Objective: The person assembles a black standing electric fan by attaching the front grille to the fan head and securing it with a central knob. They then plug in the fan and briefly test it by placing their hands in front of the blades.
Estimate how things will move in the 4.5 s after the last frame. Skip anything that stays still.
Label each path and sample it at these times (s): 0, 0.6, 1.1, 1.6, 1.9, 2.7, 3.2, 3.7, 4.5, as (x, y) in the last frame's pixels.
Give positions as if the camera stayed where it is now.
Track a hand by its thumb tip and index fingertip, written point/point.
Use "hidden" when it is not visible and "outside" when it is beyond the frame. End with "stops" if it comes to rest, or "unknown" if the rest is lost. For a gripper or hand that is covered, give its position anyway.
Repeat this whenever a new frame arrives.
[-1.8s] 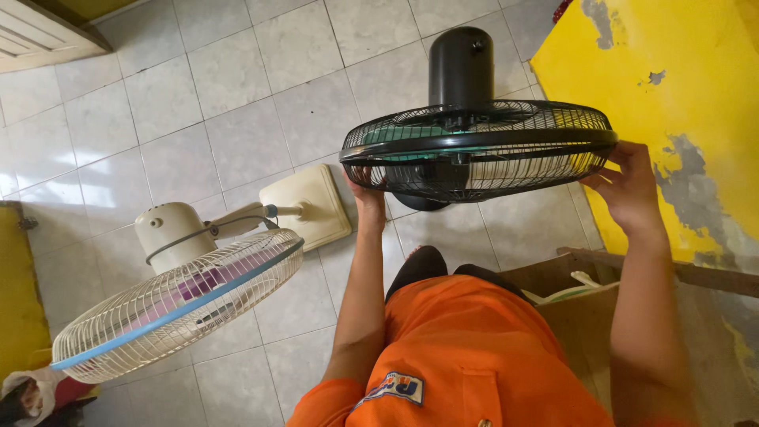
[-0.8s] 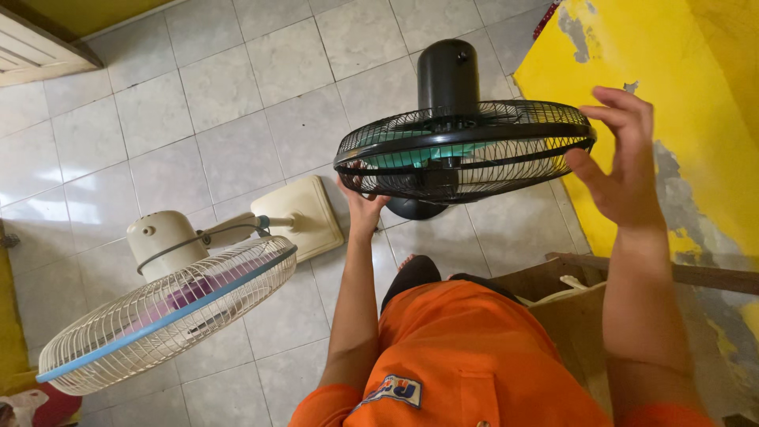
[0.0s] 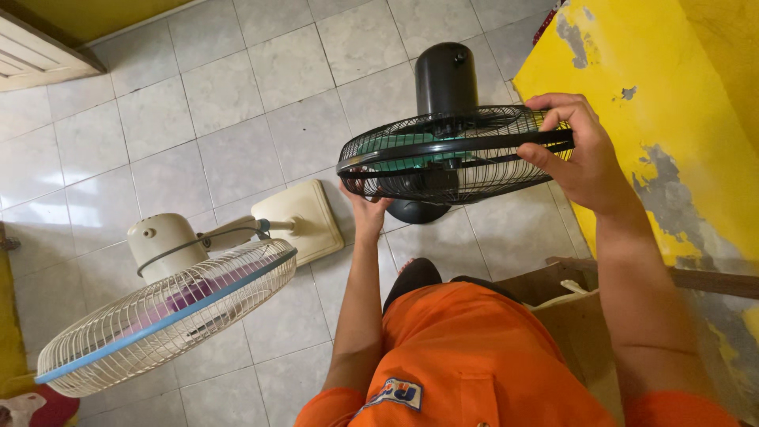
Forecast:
black front fan grille: (463, 178) (462, 179) (455, 180) (453, 177) (454, 176) (472, 176) (472, 174) (480, 171) (479, 166)
left hand: (395, 194)/(351, 170) (394, 193)/(350, 170) (344, 187)/(362, 169) (357, 171)/(378, 158) (358, 170)/(375, 159) (368, 174)/(382, 164) (365, 176)/(384, 168) (362, 180)/(383, 166) (360, 183)/(389, 162)
right hand: (519, 151)/(545, 131) (525, 156)/(537, 146) (496, 186)/(534, 136) (495, 185)/(522, 139) (504, 172)/(526, 136) (426, 154)/(446, 119) (428, 158)/(437, 126) (384, 170)/(389, 141) (371, 182)/(384, 138)

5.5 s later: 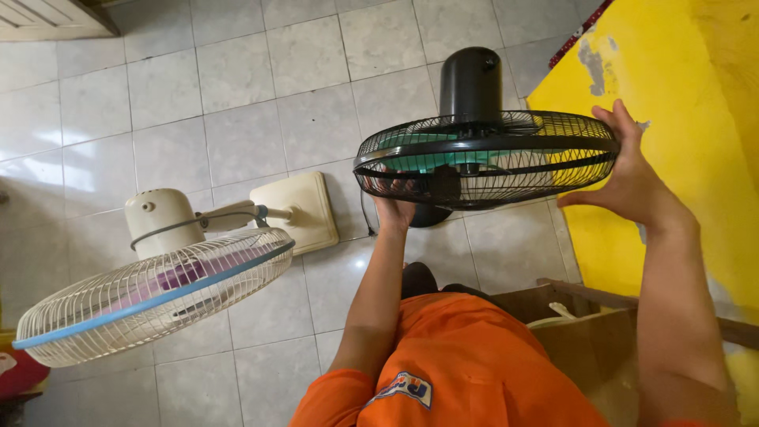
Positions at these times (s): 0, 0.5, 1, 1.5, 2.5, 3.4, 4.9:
left hand: (366, 175)/(387, 168) (365, 172)/(382, 161) (359, 168)/(376, 158) (354, 160)/(361, 143) (360, 167)/(360, 156) (361, 172)/(382, 159) (363, 170)/(365, 160)
right hand: (560, 203)/(615, 106) (559, 188)/(599, 125) (563, 190)/(607, 128) (566, 189)/(614, 128) (561, 191)/(606, 128) (556, 205)/(623, 145) (548, 208)/(591, 171)

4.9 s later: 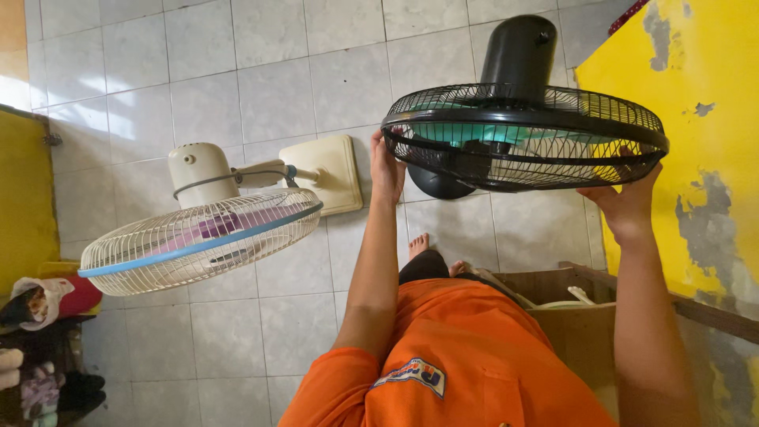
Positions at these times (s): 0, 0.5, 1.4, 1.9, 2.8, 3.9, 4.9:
black front fan grille: (522, 166) (528, 159) (530, 163) (530, 161) (526, 163) (513, 166) (505, 163)
black standing fan with green blades: (517, 111) (520, 97) (526, 100) (527, 99) (523, 99) (514, 113) (505, 117)
left hand: (383, 138)/(386, 128) (377, 123)/(387, 107) (408, 157)/(385, 109) (415, 147)/(384, 105) (391, 125)/(388, 97) (380, 147)/(415, 135) (396, 156)/(440, 140)
right hand: (579, 188)/(632, 150) (588, 181)/(642, 145) (589, 186)/(648, 149) (590, 184)/(647, 151) (585, 186)/(641, 154) (571, 195)/(627, 155) (520, 135)/(544, 120)

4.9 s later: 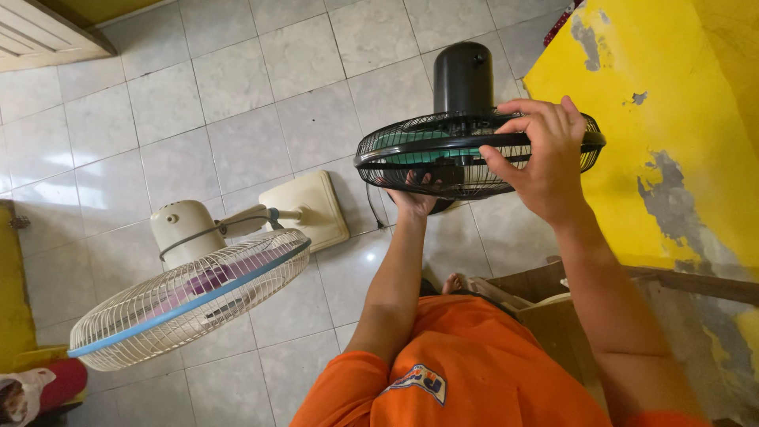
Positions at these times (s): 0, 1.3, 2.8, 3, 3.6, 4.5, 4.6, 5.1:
black front fan grille: (478, 173) (479, 173) (472, 162) (463, 162) (480, 164) (476, 195) (476, 194) (475, 175)
black standing fan with green blades: (470, 132) (469, 130) (465, 114) (458, 109) (472, 103) (464, 119) stops
left hand: (375, 181)/(415, 160) (375, 168)/(407, 149) (365, 166)/(403, 140) (357, 168)/(405, 146) (369, 162)/(377, 151) (345, 168)/(367, 159) (350, 161)/(371, 158) (356, 176)/(371, 166)
right hand: (482, 150)/(501, 133) (492, 150)/(507, 131) (630, 140)/(647, 113) (527, 187)/(544, 140) (527, 182)/(546, 144) (574, 181)/(565, 161) (569, 192)/(572, 162) (538, 171)/(542, 144)

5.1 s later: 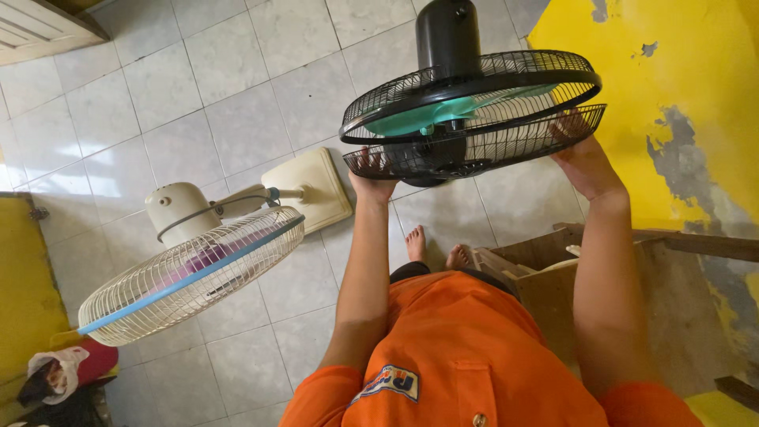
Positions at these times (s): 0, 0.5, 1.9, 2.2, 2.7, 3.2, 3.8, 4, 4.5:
left hand: (354, 155)/(368, 144) (342, 142)/(356, 124) (330, 139)/(351, 123) (332, 140)/(350, 125) (326, 145)/(341, 131) (326, 158)/(346, 133) (387, 169)/(340, 139) stops
right hand: (541, 142)/(546, 113) (557, 139)/(571, 103) (561, 133)/(579, 110) (573, 134)/(599, 99) (572, 143)/(595, 107) (577, 138)/(597, 108) (563, 133)/(581, 104) (567, 142)/(583, 110) (565, 145)/(577, 115)

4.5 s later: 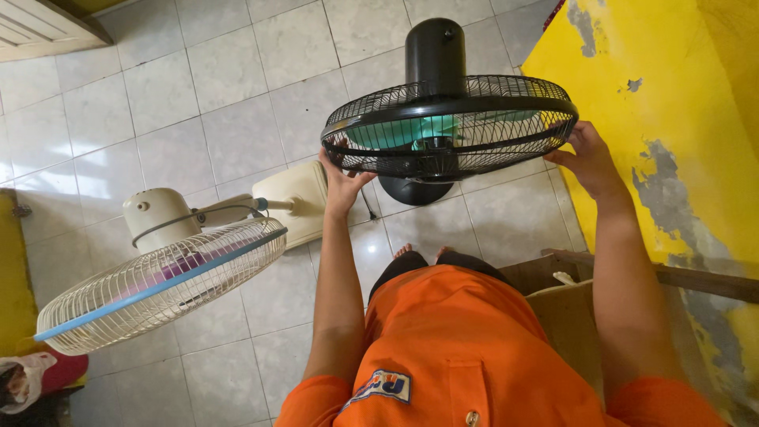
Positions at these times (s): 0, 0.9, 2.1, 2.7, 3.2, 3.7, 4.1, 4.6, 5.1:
black front fan grille: (452, 153) (458, 151) (456, 150) (451, 152) (447, 155) (437, 188) (455, 216) (491, 206) (483, 187)
black standing fan with green blades: (444, 107) (444, 102) (436, 104) (432, 104) (428, 104) (433, 114) (433, 114) (436, 110) (443, 108)
left hand: (374, 173)/(331, 142) (378, 175)/(333, 145) (361, 155)/(390, 139) (361, 154)/(395, 155) (362, 162)/(399, 151) (363, 173)/(394, 161) (349, 179)/(357, 173) (360, 155)/(359, 147) (361, 151)/(359, 149)
right hand: (548, 157)/(559, 129) (579, 119)/(583, 114) (440, 141)/(449, 121) (436, 154)/(448, 127) (439, 147)/(444, 125) (455, 208)/(457, 180) (474, 239)/(488, 210) (492, 177)/(493, 174) (500, 151)/(502, 151)

